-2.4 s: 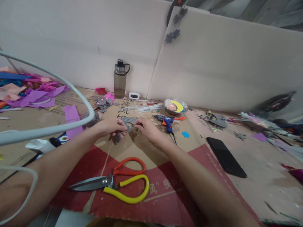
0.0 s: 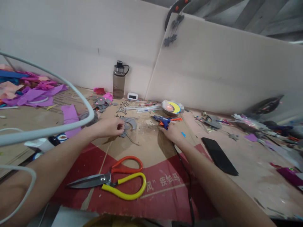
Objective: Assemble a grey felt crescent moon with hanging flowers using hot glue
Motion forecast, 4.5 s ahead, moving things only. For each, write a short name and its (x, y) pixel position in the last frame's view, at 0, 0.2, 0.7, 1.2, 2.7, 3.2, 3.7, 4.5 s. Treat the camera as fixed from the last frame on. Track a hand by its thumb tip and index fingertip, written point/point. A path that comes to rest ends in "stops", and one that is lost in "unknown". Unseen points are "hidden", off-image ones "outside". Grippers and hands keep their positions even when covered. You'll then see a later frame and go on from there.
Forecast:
blue hot glue gun: (164, 122) (163, 121) (141, 112) (137, 115) stops
right hand: (163, 128)/(166, 127) (166, 126)/(165, 127) (142, 120)/(143, 119) (138, 123)/(138, 121) (138, 123)/(138, 120) unknown

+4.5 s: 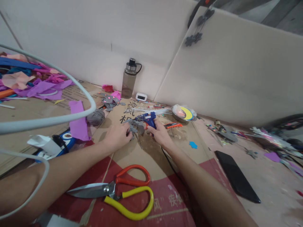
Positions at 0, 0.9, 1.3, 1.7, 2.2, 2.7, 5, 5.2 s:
blue hot glue gun: (148, 118) (149, 116) (148, 118) (147, 117) (157, 121) (160, 124) stops
left hand: (131, 132)/(128, 133) (130, 131)/(127, 133) (130, 131)/(128, 133) (130, 131)/(128, 132) (131, 117)/(129, 122) (128, 118)/(126, 122) unknown
right hand: (148, 126)/(147, 123) (149, 125)/(148, 122) (149, 125)/(147, 123) (149, 125)/(147, 120) (162, 122)/(165, 124) (135, 116)/(134, 116) (137, 114)/(135, 116) (136, 114)/(135, 116)

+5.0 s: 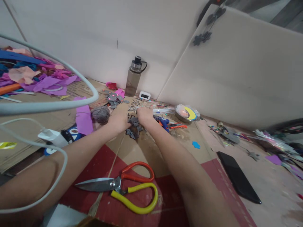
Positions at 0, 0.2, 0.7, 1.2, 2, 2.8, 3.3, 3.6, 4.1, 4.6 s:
right hand: (140, 112)/(138, 114) (140, 112)/(138, 114) (142, 113)/(139, 115) (142, 114)/(139, 116) (144, 111)/(140, 112) (153, 103)/(147, 99) (160, 94)/(155, 87) (143, 111)/(139, 112) (140, 115)/(138, 116) (142, 115)/(139, 115)

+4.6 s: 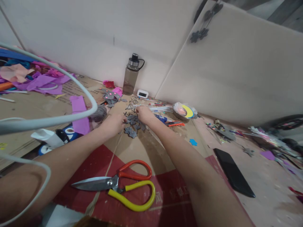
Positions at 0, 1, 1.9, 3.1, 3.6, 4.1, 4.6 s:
right hand: (140, 114)/(137, 114) (145, 114)/(138, 112) (144, 119)/(136, 112) (140, 115)/(137, 114) (144, 114)/(136, 108) (142, 120)/(133, 113) (151, 106)/(149, 107)

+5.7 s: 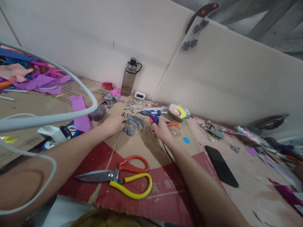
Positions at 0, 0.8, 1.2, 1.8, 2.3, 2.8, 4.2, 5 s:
blue hot glue gun: (153, 115) (146, 117) (149, 115) (150, 115) (150, 116) (148, 116) (165, 118) (173, 124)
right hand: (153, 124)/(153, 122) (147, 123)/(147, 122) (149, 122)/(149, 121) (150, 121)/(150, 120) (150, 122)/(150, 121) (148, 123)/(149, 121) (163, 121)/(162, 121) (141, 124)/(141, 123)

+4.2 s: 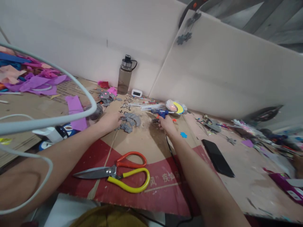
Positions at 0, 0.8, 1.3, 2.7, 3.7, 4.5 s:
grey felt crescent moon with hanging flowers: (131, 120) (129, 120) (129, 119) (141, 94) (140, 100) (140, 102)
blue hot glue gun: (161, 114) (169, 119) stops
right hand: (159, 117)/(159, 118) (138, 121)/(138, 121) (139, 123)/(139, 118) (150, 106)/(148, 103) (149, 109)/(148, 112) (148, 110)/(148, 113)

